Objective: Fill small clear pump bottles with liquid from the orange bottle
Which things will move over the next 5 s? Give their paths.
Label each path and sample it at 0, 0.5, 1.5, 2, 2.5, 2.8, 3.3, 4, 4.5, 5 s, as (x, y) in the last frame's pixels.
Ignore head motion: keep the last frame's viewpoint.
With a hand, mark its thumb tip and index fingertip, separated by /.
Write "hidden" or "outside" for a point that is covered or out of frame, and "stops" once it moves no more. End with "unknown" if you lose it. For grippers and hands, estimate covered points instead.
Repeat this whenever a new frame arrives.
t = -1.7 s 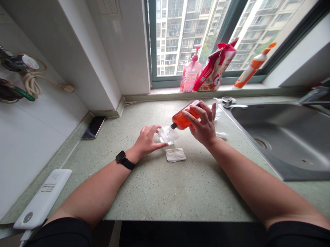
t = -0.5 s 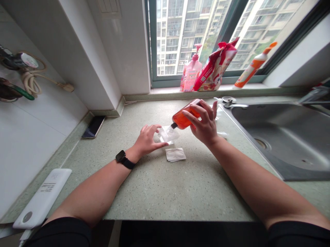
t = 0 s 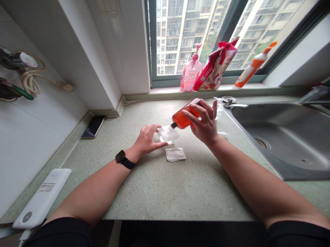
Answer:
small clear square bottle: (168, 134) (167, 135) (167, 135) (167, 135) (167, 135) (167, 135) (167, 135) (166, 135) (165, 134) (153, 123)
left hand: (168, 145)/(162, 129) (168, 145)/(162, 129) (168, 145)/(162, 129) (168, 145)/(162, 129) (168, 145)/(162, 129) (168, 145)/(162, 129) (168, 145)/(163, 128) (163, 144)/(160, 130) (164, 143)/(159, 131) (155, 129)/(146, 119)
right hand: (191, 118)/(182, 112) (192, 118)/(182, 111) (190, 118)/(181, 111) (190, 117)/(180, 111) (190, 118)/(180, 111) (190, 117)/(179, 111) (190, 120)/(179, 111) (183, 122)/(191, 108) (183, 121)/(193, 107) (184, 121)/(182, 124)

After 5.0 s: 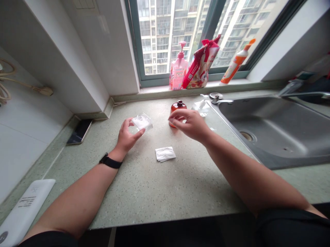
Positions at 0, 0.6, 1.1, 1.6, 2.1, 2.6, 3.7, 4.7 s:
small clear square bottle: (142, 123) (147, 128) (155, 134) (154, 135) stops
folded white tissue: (165, 154) (162, 131) (161, 124) (157, 125) (157, 129) stops
left hand: (144, 130)/(135, 120) (149, 136)/(142, 124) (154, 144)/(151, 128) stops
right hand: (170, 120)/(169, 123) (166, 131)/(168, 131) (165, 125)/(161, 123) (161, 128)/(156, 128) (162, 132)/(155, 132) (163, 130)/(157, 131) (162, 130)/(156, 129) (163, 129)/(156, 132)

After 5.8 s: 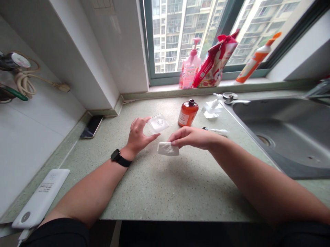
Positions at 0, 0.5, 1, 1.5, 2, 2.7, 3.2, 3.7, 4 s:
small clear square bottle: (158, 125) (161, 128) (165, 133) (165, 134) stops
white pump head with tube: (218, 132) (218, 132) (218, 132) (217, 132) (204, 129) (181, 110) (178, 114) (166, 123) (166, 126)
left hand: (159, 134)/(152, 120) (162, 138)/(155, 123) (164, 142)/(159, 126) (164, 142)/(158, 127) (164, 143)/(159, 127) stops
right hand: (171, 147)/(167, 146) (173, 151)/(173, 151) (190, 139)/(192, 139) (220, 140)/(219, 133) (208, 136)/(204, 132) (181, 116)/(180, 108) (174, 120)/(173, 116) (167, 128)/(161, 124) (167, 130)/(163, 129)

